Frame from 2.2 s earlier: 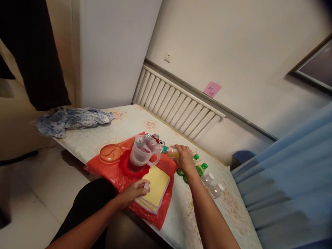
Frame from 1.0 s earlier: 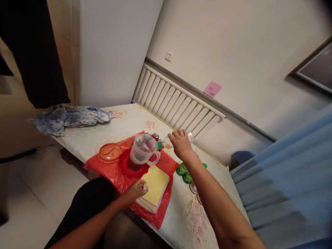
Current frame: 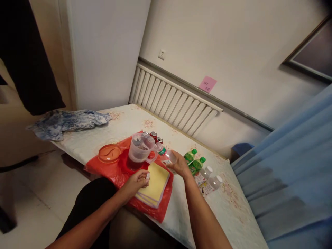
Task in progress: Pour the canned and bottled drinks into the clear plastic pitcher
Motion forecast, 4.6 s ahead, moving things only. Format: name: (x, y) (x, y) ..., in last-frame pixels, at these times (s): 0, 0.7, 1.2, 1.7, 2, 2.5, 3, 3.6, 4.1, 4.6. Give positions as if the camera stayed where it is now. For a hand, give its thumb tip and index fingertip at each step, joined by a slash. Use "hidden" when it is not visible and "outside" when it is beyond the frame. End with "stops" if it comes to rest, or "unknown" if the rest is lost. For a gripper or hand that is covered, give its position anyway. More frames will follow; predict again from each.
clear bottle with teal neck band: (168, 156) (171, 189) (172, 192) (172, 193) (172, 194) (175, 192) (178, 185) (171, 154) (161, 145) (160, 146)
white cap of teal-banded bottle: (151, 181) (161, 178) (163, 179) (163, 181) (164, 181) (170, 176) (176, 168) (176, 143) (164, 138) (163, 139)
right hand: (166, 164)/(167, 151) (166, 197)/(169, 179) (166, 198)/(170, 182) (166, 200)/(169, 184) (165, 202)/(169, 184) (165, 199)/(171, 181) (170, 191)/(175, 175) (166, 158)/(171, 150) (155, 150)/(161, 144) (154, 152)/(161, 145)

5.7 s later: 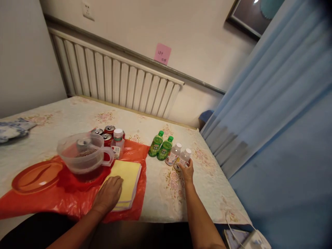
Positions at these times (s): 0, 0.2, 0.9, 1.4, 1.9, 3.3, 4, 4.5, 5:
clear bottle with white and yellow label: (183, 160) (183, 160) (183, 161) (169, 176) (155, 195) stops
white bottle cap: (188, 151) (188, 152) (188, 153) (176, 165) (154, 189) stops
left hand: (121, 184)/(124, 183) (121, 184)/(123, 184) (120, 184)/(123, 183) (125, 183)/(127, 182) (152, 191)/(159, 177) (149, 192)/(160, 184) stops
right hand: (180, 163)/(188, 158) (179, 162)/(185, 159) (179, 163)/(184, 161) (166, 181)/(171, 173) (149, 202)/(154, 187) stops

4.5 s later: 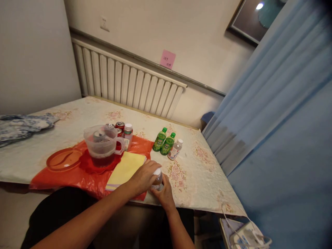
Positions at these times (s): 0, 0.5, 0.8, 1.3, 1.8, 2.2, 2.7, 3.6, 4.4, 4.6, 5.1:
clear bottle with white and yellow label: (158, 181) (158, 180) (158, 180) (156, 180) (146, 152) (129, 133) (125, 127) (118, 120) (127, 133) (134, 144) (141, 169)
white bottle cap: (157, 172) (157, 171) (157, 170) (137, 169) (126, 173) (122, 172) (121, 173) (121, 172) (122, 174) (119, 170) (127, 161)
left hand: (156, 175)/(161, 168) (155, 174)/(161, 168) (156, 175)/(161, 168) (141, 159)/(140, 162) (130, 169)/(129, 170) (127, 170)/(128, 171) (127, 170)/(127, 171) (127, 170)/(127, 172) (128, 168)/(127, 172) (126, 165)/(126, 169) (129, 164)/(131, 157)
right hand: (152, 186)/(157, 174) (152, 187)/(157, 174) (152, 186)/(157, 175) (152, 188)/(157, 172) (146, 158)/(149, 146) (137, 139)/(133, 127) (132, 129)/(125, 122) (113, 124)/(110, 123) (131, 138)/(126, 129) (136, 149)/(133, 137) (142, 175)/(143, 162)

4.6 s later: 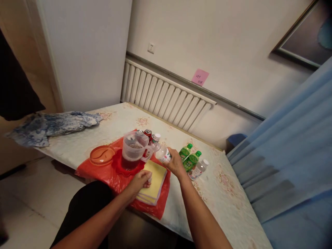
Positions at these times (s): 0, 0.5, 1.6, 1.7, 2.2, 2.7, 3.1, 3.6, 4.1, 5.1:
clear bottle with white and yellow label: (164, 155) (167, 183) (169, 186) (170, 183) (170, 154) (166, 141) (163, 139) stops
white bottle cap: (149, 179) (159, 173) (166, 176) (167, 172) (175, 143) (169, 133) (166, 132) stops
clear bottle with white and red label: (199, 169) (199, 169) (199, 169) (199, 169) (199, 169) (199, 169) (199, 169) (199, 169) (200, 169) (183, 192)
white bottle cap: (205, 163) (205, 163) (205, 163) (205, 163) (205, 163) (205, 163) (205, 163) (205, 163) (206, 162) (182, 183)
left hand: (153, 174)/(150, 178) (158, 175)/(159, 167) (164, 180)/(169, 170) (164, 179)/(167, 166) (151, 182)/(154, 181) (149, 183)/(153, 182) (148, 184)/(153, 182) (150, 181)/(153, 181) (151, 181)/(152, 182) (178, 185)/(185, 175)
right hand: (163, 160)/(163, 147) (165, 190)/(168, 175) (165, 194)/(169, 177) (166, 191)/(170, 174) (167, 157)/(170, 150) (163, 144)/(166, 139) (159, 142)/(162, 138) (167, 161)/(172, 155) (195, 171)/(203, 169) (174, 195)/(178, 185)

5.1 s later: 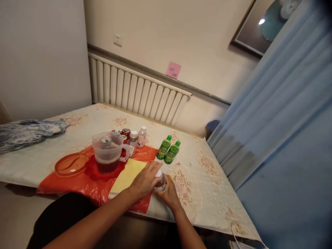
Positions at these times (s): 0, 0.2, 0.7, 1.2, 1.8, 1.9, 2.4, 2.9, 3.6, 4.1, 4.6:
clear bottle with white and red label: (160, 182) (158, 185) (157, 185) (154, 165) (134, 138) (133, 137) (132, 131) (129, 130) (143, 160) (145, 174) (146, 177)
white bottle cap: (158, 174) (154, 174) (142, 174) (132, 175) (125, 181) (125, 181) (125, 180) (125, 180) (123, 169) (133, 170) (136, 172)
left hand: (157, 177)/(163, 166) (155, 180)/(162, 177) (153, 178)/(154, 177) (137, 173)/(135, 177) (131, 180)/(130, 181) (130, 180)/(130, 181) (131, 181)/(130, 181) (131, 181)/(129, 181) (128, 171)/(128, 167) (134, 173)/(137, 166) (137, 175)/(142, 167)
right hand: (155, 188)/(158, 177) (153, 190)/(157, 180) (154, 192)/(155, 180) (152, 170)/(154, 160) (141, 141)/(135, 133) (139, 139)/(133, 132) (129, 130)/(126, 129) (122, 131)/(122, 130) (143, 164)/(143, 154) (147, 179)/(147, 167) (146, 184)/(147, 170)

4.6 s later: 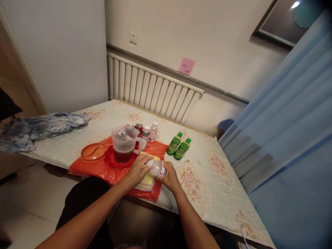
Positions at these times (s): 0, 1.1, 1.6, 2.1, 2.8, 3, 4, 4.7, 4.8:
clear bottle with white and red label: (158, 169) (155, 137) (153, 135) (151, 138) stops
white bottle cap: (150, 163) (159, 131) (155, 130) (155, 129) (155, 129) (155, 129) (155, 129) hidden hidden
green tea bottle: (182, 149) (182, 149) (182, 149) (182, 149) (176, 156) (170, 161) (155, 138) (149, 125) (147, 123)
green bottle cap: (188, 140) (188, 140) (188, 140) (188, 140) (178, 145) (167, 153) (134, 167) stops
left hand: (150, 166)/(154, 159) (143, 174)/(145, 175) (143, 173)/(146, 173) (143, 173)/(145, 172) (146, 168)/(148, 167) (154, 161)/(153, 151) (138, 171)/(139, 166) stops
right hand: (157, 175)/(159, 162) (153, 141)/(156, 137) (150, 141)/(154, 136) (179, 154)/(187, 153) (172, 158)/(177, 153) (169, 165)/(171, 156) (158, 143)/(156, 133) (150, 124)/(146, 123) (146, 122)/(144, 122)

